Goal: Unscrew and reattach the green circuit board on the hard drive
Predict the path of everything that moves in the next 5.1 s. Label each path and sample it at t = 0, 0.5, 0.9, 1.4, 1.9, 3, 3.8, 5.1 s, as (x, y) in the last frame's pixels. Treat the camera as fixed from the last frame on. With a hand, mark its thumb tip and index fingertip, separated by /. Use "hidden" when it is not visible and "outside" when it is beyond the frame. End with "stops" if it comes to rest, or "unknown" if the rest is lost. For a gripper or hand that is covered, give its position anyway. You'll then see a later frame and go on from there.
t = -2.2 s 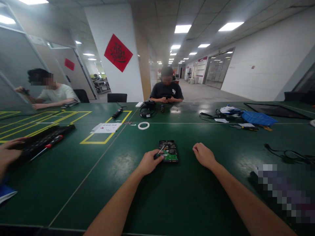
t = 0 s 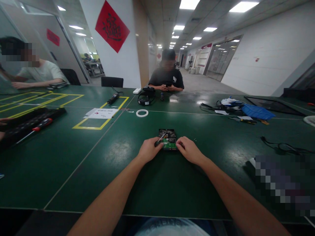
hard drive with green circuit board: (168, 140) (168, 140) (168, 140) (168, 140) (168, 141) (174, 142) stops
screwdriver with dark green handle: (159, 140) (159, 140) (159, 140) (160, 140) (204, 129) (193, 137) (193, 133) (192, 129)
left hand: (163, 143)/(164, 140) (163, 143)/(164, 140) (163, 143)/(164, 140) (167, 138)/(170, 136) (168, 153)/(160, 130) (172, 161)/(166, 131) (170, 158)/(170, 139) (170, 157)/(170, 141)
right hand: (177, 144)/(177, 145) (177, 145)/(176, 147) (178, 146)/(176, 147) (167, 157)/(166, 146) (199, 128)/(201, 126) (190, 133)/(193, 122) (191, 134)/(198, 123) (190, 131)/(196, 123)

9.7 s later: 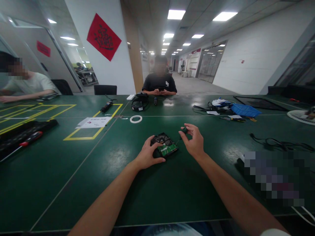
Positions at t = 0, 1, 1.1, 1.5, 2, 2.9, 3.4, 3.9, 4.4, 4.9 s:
hard drive with green circuit board: (165, 146) (165, 146) (165, 146) (165, 145) (165, 146) (165, 145) (168, 149) (169, 152) stops
screwdriver with dark green handle: (183, 133) (183, 133) (183, 134) (184, 134) (183, 133) (193, 140) (196, 137) (184, 145) (182, 146) (201, 134)
left hand: (163, 160)/(162, 145) (163, 160)/(162, 145) (163, 161)/(162, 145) (163, 161)/(162, 145) (163, 161)/(161, 145) (162, 154)/(156, 139) (165, 161)/(162, 137) (169, 166)/(169, 146) (169, 167)/(173, 153) (169, 164)/(174, 153)
right hand: (181, 133)/(185, 127) (182, 133)/(186, 128) (182, 134)/(185, 128) (183, 133)/(186, 127) (181, 134)/(186, 126) (191, 142)/(192, 141) (192, 139)/(193, 141) (181, 147)/(180, 147) (177, 150)/(179, 150) (200, 125)/(198, 133)

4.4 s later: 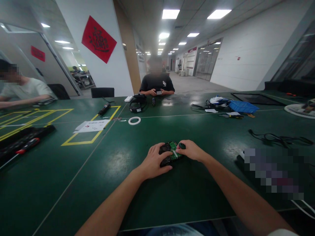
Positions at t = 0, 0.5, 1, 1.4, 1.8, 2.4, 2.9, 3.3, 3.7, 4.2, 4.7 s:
screwdriver with dark green handle: (182, 146) (200, 133) (188, 138) (186, 137) (183, 139) (184, 136) (183, 139) (182, 139) (183, 137) (188, 135) (188, 138)
right hand: (176, 150)/(178, 150) (198, 124)/(197, 132) (187, 129)/(188, 137) (188, 129)/(184, 136) (184, 129)/(181, 135) (186, 129)/(182, 135) (184, 130)/(181, 134) (183, 131)/(181, 134) (185, 131)/(180, 136) (190, 129)/(183, 131) (188, 131)/(183, 134)

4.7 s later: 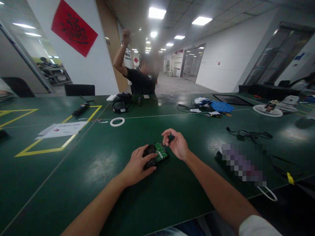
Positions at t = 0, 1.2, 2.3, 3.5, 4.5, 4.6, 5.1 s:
screwdriver with dark green handle: (170, 139) (169, 133) (163, 142) (167, 139) (183, 130) (181, 130) (175, 140)
right hand: (171, 133)/(165, 135) (172, 129)/(165, 134) (163, 134)/(162, 133) (161, 141)/(163, 128) (176, 131)/(178, 122) (178, 132)/(177, 125) (173, 141)/(172, 140)

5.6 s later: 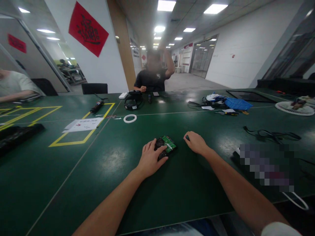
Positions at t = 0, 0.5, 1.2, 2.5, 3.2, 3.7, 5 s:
hard drive with green circuit board: (165, 147) (164, 145) (163, 146) (168, 156) (171, 158) stops
screwdriver with dark green handle: (188, 138) (178, 144) (178, 145) (198, 129) (186, 136) (181, 137) (182, 136)
left hand: (166, 157)/(167, 146) (165, 157)/(166, 146) (165, 157)/(166, 146) (159, 148)/(160, 143) (154, 157)/(167, 148) stops
right hand: (185, 138)/(185, 138) (173, 145)/(173, 145) (173, 146)/(172, 146) (203, 122)/(196, 125) (188, 127)/(183, 134) (186, 128)/(180, 134) (189, 126)/(180, 132)

